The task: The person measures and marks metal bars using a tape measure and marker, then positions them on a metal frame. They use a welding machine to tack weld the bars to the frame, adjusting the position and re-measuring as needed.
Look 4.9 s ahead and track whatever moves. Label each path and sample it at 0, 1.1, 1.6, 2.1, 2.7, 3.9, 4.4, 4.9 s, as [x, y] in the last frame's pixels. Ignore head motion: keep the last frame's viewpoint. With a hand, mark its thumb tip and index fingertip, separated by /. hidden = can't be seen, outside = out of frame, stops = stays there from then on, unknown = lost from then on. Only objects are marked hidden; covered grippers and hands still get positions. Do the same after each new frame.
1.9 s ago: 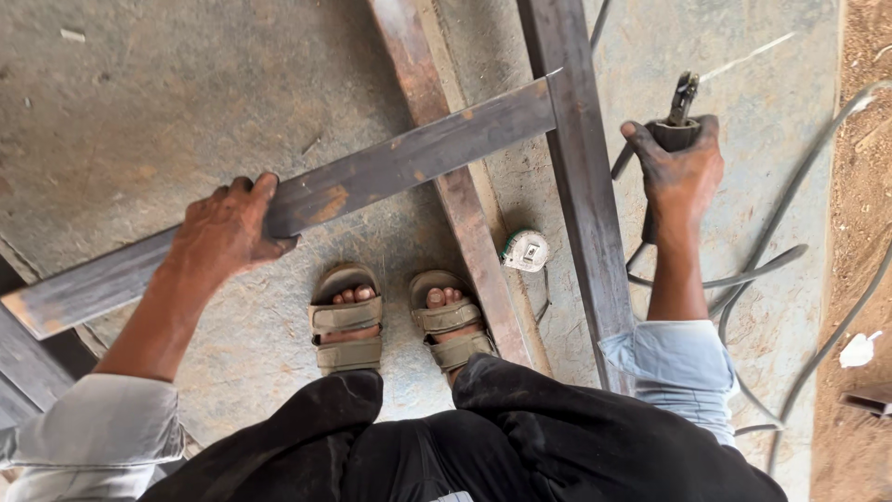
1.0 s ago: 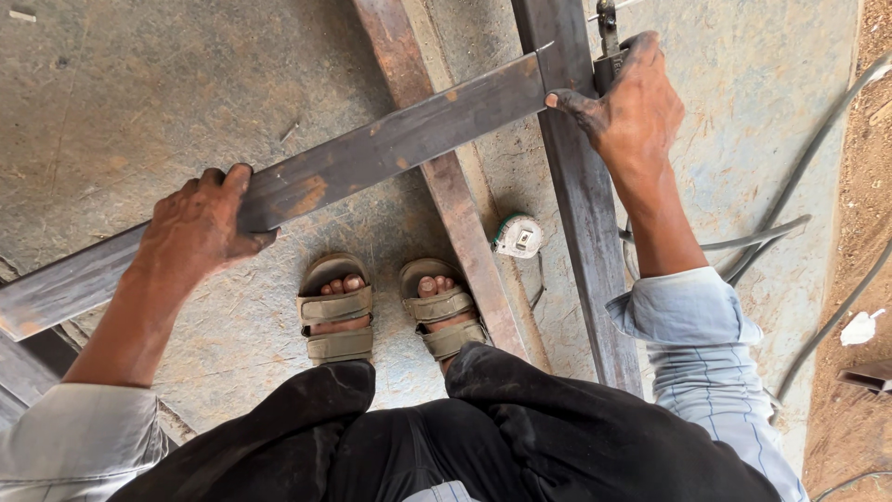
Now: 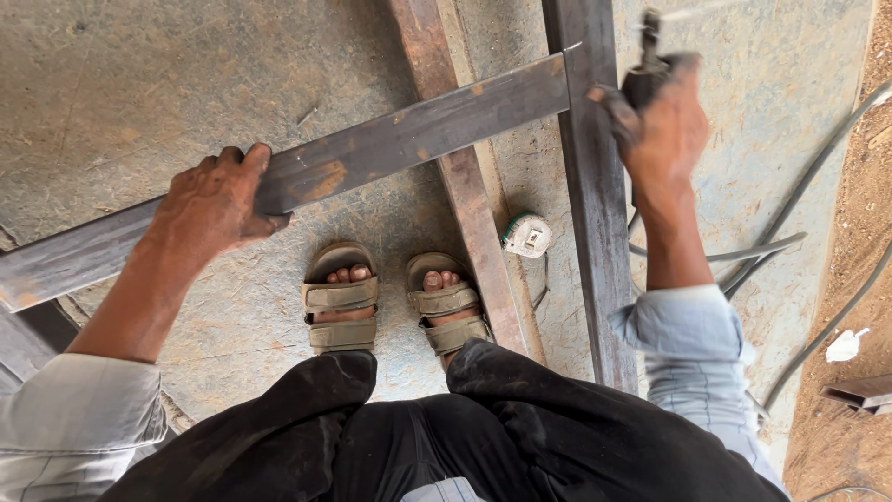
welding electrode holder with rod: [647, 81] [634, 329] [690, 331] [707, 327] [728, 311] hidden [775, 217] [713, 123]
short steel crossbar: [290, 179] [293, 179] [292, 178] [292, 176] [290, 173] [351, 136] [316, 158] [294, 164]
left hand: [281, 232]/[263, 164] [282, 236]/[263, 166] [281, 235]/[264, 165] [283, 233]/[263, 164] [282, 233]/[261, 166] [295, 200]/[280, 132] [296, 209]/[280, 135] [286, 218]/[273, 153]
right hand: [595, 92]/[689, 52] [602, 309]/[615, 315] [672, 318]/[658, 317] [689, 314]/[679, 310] [730, 286]/[707, 285] unknown

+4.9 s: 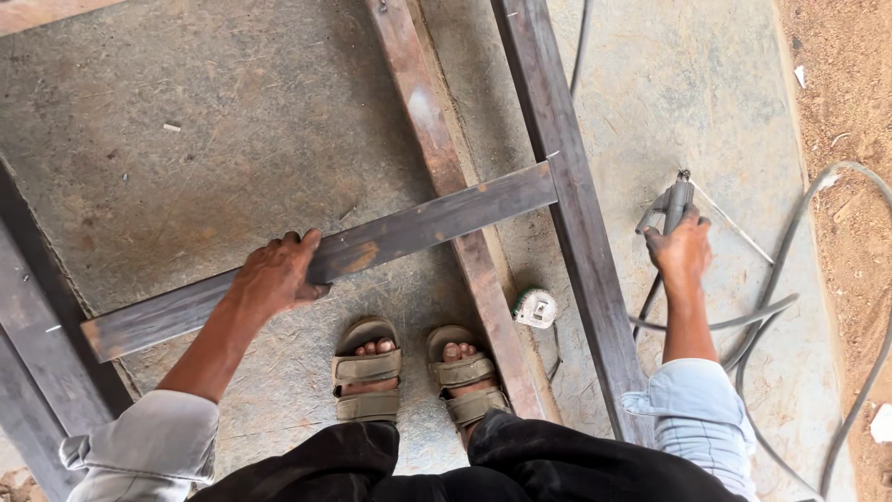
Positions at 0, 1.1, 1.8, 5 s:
welding electrode holder with rod: [677, 205] [660, 219] hidden hidden
short steel crossbar: [328, 258] [370, 216] [370, 216] hidden
left hand: [320, 301]/[314, 247] [52, 309]/[40, 336] [43, 303]/[43, 330] [81, 245]/[73, 259]
right hand: [644, 229]/[697, 202] outside outside outside

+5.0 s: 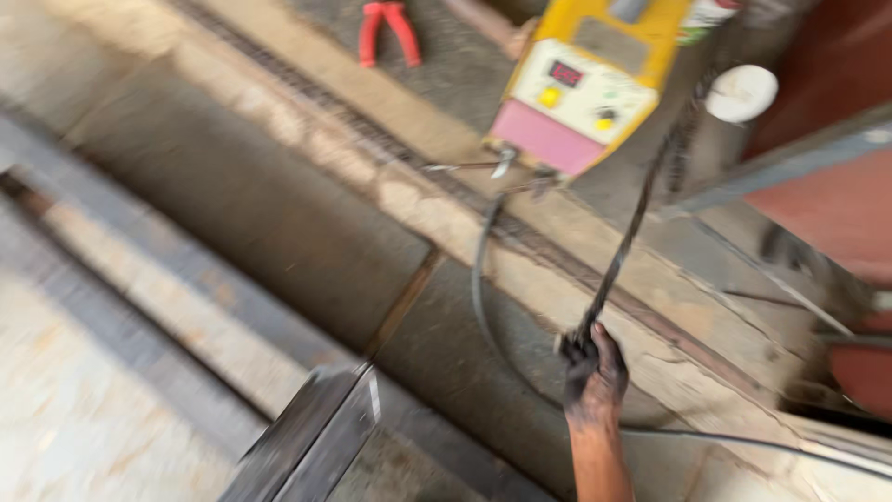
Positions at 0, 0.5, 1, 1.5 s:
twisted metal welding ground lead: [638, 216] [515, 186] [401, 158] [286, 161]
left hand: outside/[226, 479] outside [292, 347]/[244, 303] [330, 278]/[253, 266]
right hand: [604, 316]/[599, 316] [593, 284]/[589, 276] [526, 260]/[551, 248] [434, 191]/[441, 176]

